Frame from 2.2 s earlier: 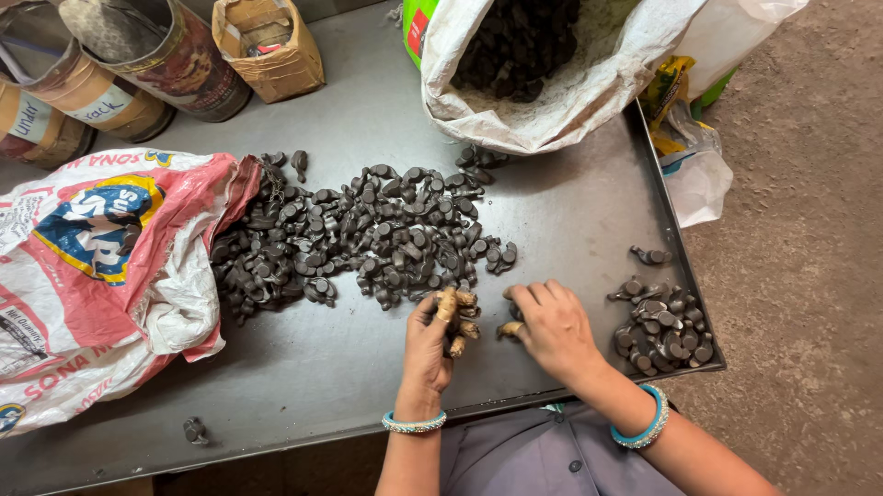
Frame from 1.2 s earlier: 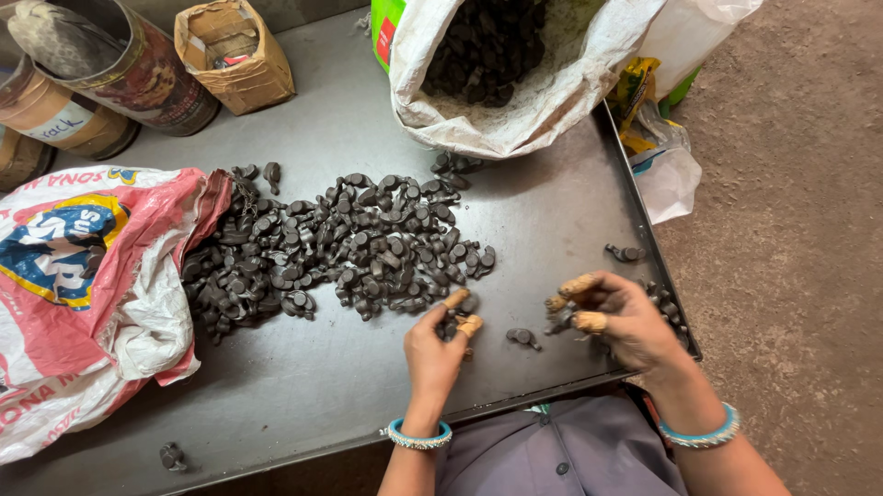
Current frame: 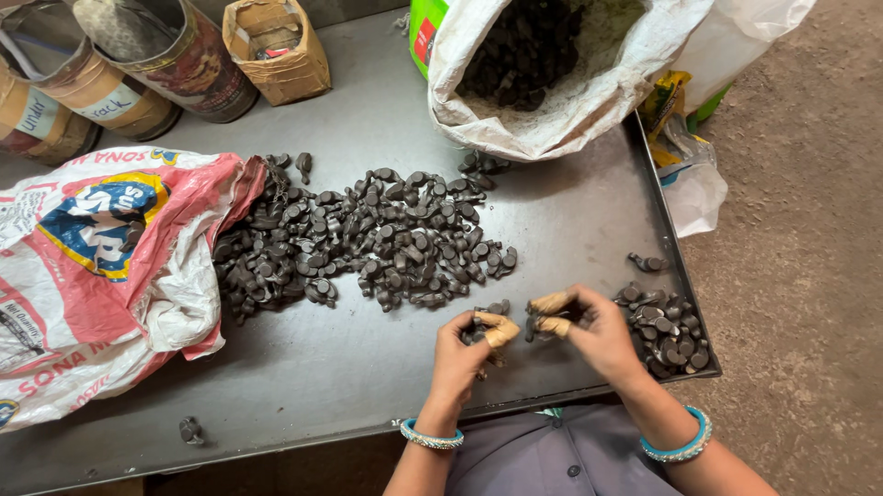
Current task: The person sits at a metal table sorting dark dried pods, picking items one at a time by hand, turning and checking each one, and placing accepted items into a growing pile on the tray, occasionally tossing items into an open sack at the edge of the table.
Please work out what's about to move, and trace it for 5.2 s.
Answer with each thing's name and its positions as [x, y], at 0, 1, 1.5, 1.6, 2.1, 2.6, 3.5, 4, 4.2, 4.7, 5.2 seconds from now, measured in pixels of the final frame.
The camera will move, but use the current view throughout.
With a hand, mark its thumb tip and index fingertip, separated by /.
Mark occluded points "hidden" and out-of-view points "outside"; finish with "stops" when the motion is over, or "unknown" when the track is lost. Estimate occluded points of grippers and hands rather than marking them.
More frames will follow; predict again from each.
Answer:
dark rounded pod with stem: [535, 325] [531, 320] [478, 348] [466, 347] hidden hidden hidden hidden hidden hidden hidden
dark rounded pod with stem: [497, 307] [497, 307] [497, 307] [497, 307] [522, 312] [548, 316] hidden hidden hidden hidden hidden
handful of dark pods: [475, 335] [495, 361] [479, 351] [469, 343] [511, 131] hidden hidden hidden hidden hidden hidden
handful of dark pods: hidden hidden hidden hidden hidden hidden [483, 345] [386, 316] [421, 325] [445, 315] [437, 336]
left hand: [505, 333]/[501, 322] [512, 329]/[522, 343] [467, 305]/[489, 321] [447, 301]/[476, 322] [465, 72]/[526, 78] [496, 248]/[481, 218] [453, 310]/[483, 308] [411, 305]/[371, 270] [436, 318]/[418, 292] [466, 300]/[462, 281] [460, 318]/[458, 303]
right hand: [539, 318]/[538, 301] [542, 306]/[530, 302] [514, 326]/[513, 312] [520, 308]/[522, 292] [493, 325]/[479, 303] [550, 305]/[535, 292] [498, 337]/[496, 311] [432, 303]/[404, 261] [462, 314]/[439, 278] [524, 337]/[515, 304] [527, 353]/[524, 318]

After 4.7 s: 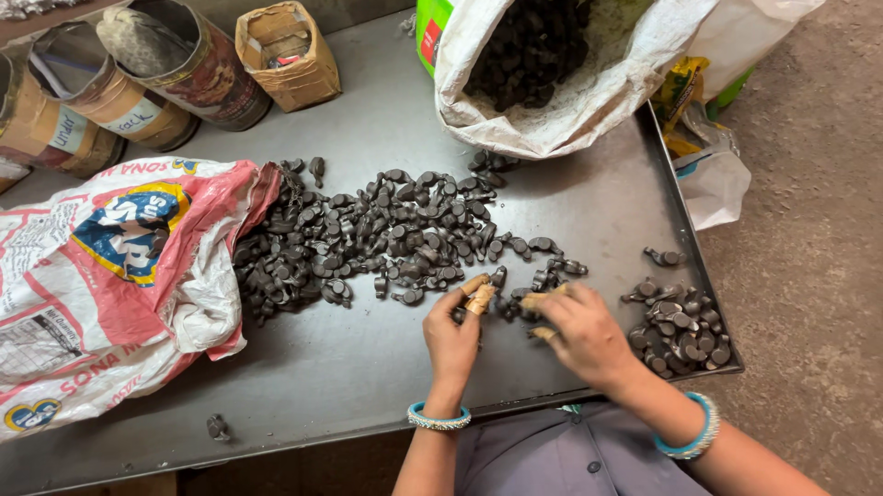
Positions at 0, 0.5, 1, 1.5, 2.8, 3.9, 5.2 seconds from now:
handful of dark pods: [459, 313] [452, 334] [484, 343] [507, 368] [489, 342] [456, 306] [503, 361]
dark rounded pod with stem: hidden hidden hidden hidden [538, 319] [772, 327] hidden
left hand: [480, 298]/[475, 279] [474, 316]/[472, 301] [514, 335]/[512, 328] [513, 335]/[524, 335] [517, 340]/[513, 335] [470, 307]/[468, 284] [506, 317]/[520, 334]
right hand: [539, 334]/[528, 301] [543, 350]/[539, 315] [545, 341]/[547, 313] [554, 311]/[538, 311] [546, 313]/[539, 293] [779, 322]/[784, 314] [545, 305]/[534, 305]

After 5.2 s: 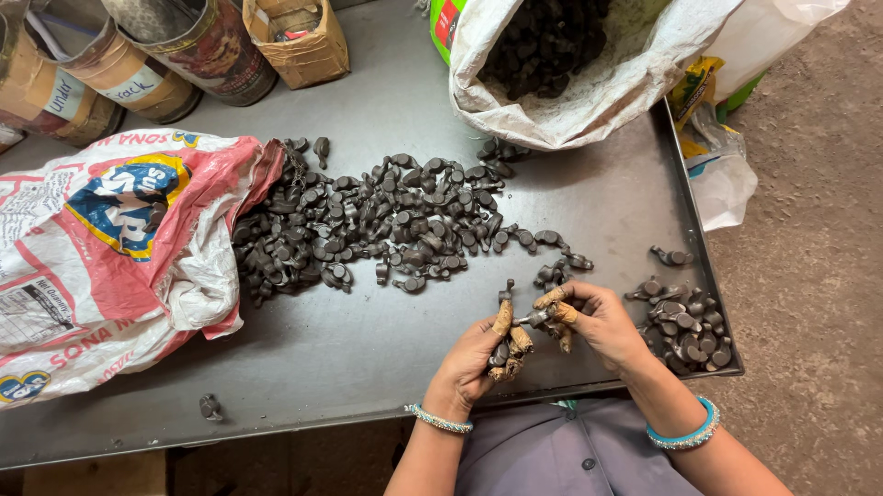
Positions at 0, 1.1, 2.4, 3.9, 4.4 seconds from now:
handful of dark pods: [501, 354] [454, 330] [469, 330] [551, 43] hidden
left hand: [505, 310]/[519, 328] [434, 290]/[466, 308] [446, 286]/[480, 310] [494, 34]/[538, 24] [536, 281]/[538, 258]
right hand: [546, 300]/[535, 299] [520, 317]/[526, 294] [579, 303]/[582, 278] [564, 281]/[569, 245] [570, 308]/[583, 281]

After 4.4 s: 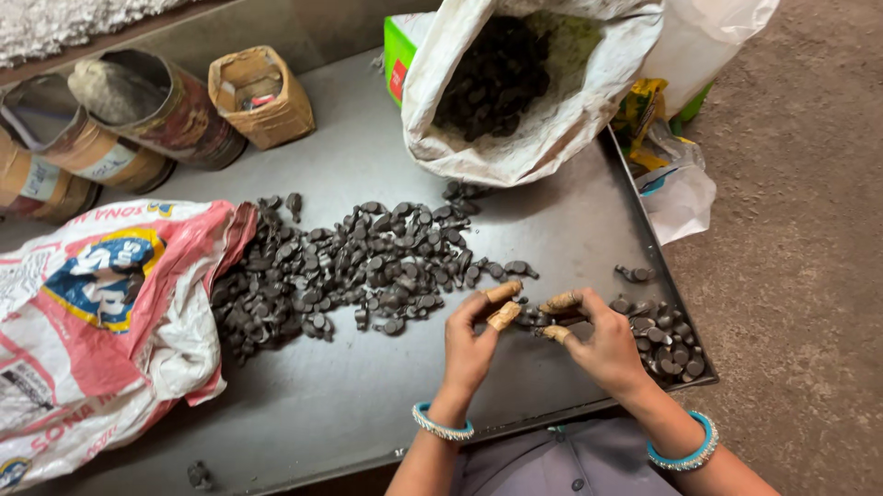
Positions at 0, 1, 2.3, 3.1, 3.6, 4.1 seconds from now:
dark rounded pod with stem: [544, 320] [620, 346] hidden hidden hidden hidden
dark rounded pod with stem: hidden hidden [543, 337] [522, 361] hidden hidden
handful of dark pods: hidden hidden hidden [491, 359] [436, 346] [465, 340]
left hand: [514, 309]/[513, 286] [524, 320]/[511, 306] [524, 349]/[514, 319] [504, 346]/[510, 337] [453, 329]/[453, 322] [496, 332]/[481, 304]
right hand: [551, 331]/[560, 303] [620, 344]/[617, 323] [561, 345]/[574, 322] [539, 361]/[530, 349] [509, 344]/[483, 327] [542, 359]/[531, 335]

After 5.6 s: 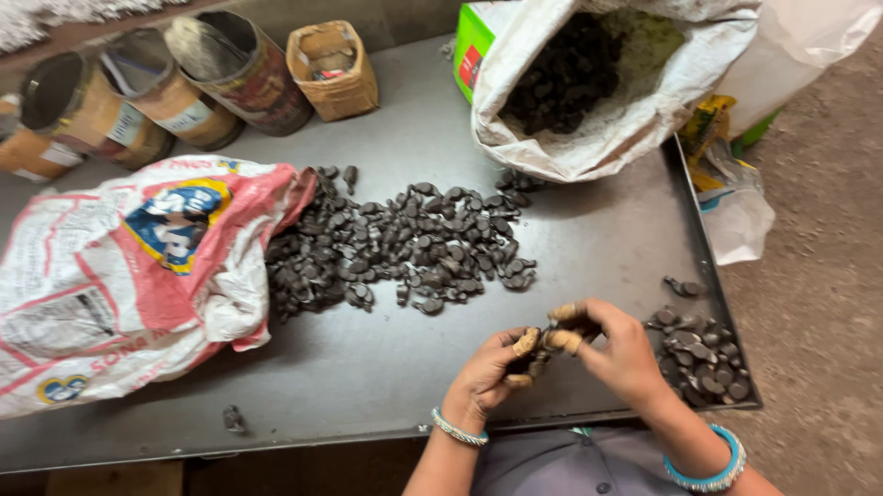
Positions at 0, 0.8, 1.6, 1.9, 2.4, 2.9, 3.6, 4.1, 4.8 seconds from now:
handful of dark pods: [521, 361] [399, 318] [499, 352] [539, 382] [515, 374] [442, 355] [507, 346] [499, 349] [518, 356]
dark rounded pod with stem: hidden hidden hidden hidden hidden [571, 320] [589, 336] [589, 344] [579, 346]
left hand: [530, 332]/[544, 335] [419, 305]/[405, 297] [528, 344]/[527, 339] [544, 344]/[558, 354] [512, 334]/[528, 352] [473, 351]/[467, 333] [540, 346]/[538, 335] [531, 348]/[528, 339] [542, 344]/[545, 341]
right hand: [560, 337]/[558, 317] [485, 250]/[472, 236] [579, 335]/[569, 317] [580, 327]/[567, 328] [560, 346]/[563, 320] [567, 328]/[586, 299] [596, 345]/[595, 312] [582, 353]/[599, 323] [576, 354]/[583, 331]

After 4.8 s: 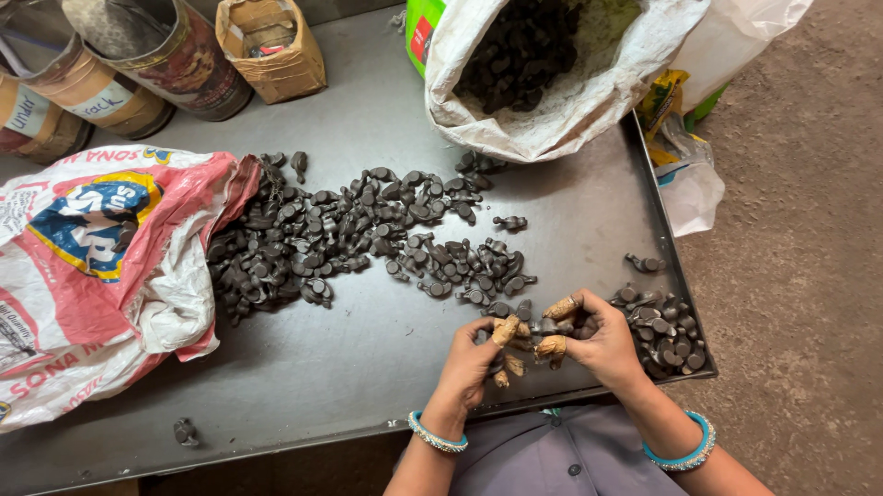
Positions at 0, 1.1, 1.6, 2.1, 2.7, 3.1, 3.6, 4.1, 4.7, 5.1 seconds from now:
handful of dark pods: [487, 340] [451, 327] [458, 328] [467, 329] [495, 353] [442, 341] [479, 346] [491, 349] [457, 335] [486, 343]
dark rounded pod with stem: [546, 327] [732, 331] hidden hidden hidden hidden hidden hidden hidden hidden
dark rounded pod with stem: [524, 310] [524, 310] [524, 310] [557, 309] [501, 341] hidden hidden hidden hidden hidden
dark rounded pod with stem: hidden hidden hidden [518, 284] [518, 284] [518, 284] [518, 284] [518, 284] [519, 284] [567, 302]
left hand: [511, 326]/[513, 323] [476, 317]/[480, 308] [484, 323]/[484, 301] [487, 319]/[479, 295] [476, 309]/[506, 314] [450, 310]/[456, 297] [492, 325]/[501, 313] [485, 309]/[511, 314] [435, 310]/[463, 303] [471, 303]/[506, 308]
right hand: [544, 335]/[550, 312] [740, 330]/[758, 328] [581, 332]/[563, 301] [563, 316]/[568, 293] [543, 326]/[536, 304] [546, 309]/[545, 290] [569, 321]/[572, 301] [562, 314]/[549, 307] [537, 304]/[513, 290] [585, 302]/[589, 285]

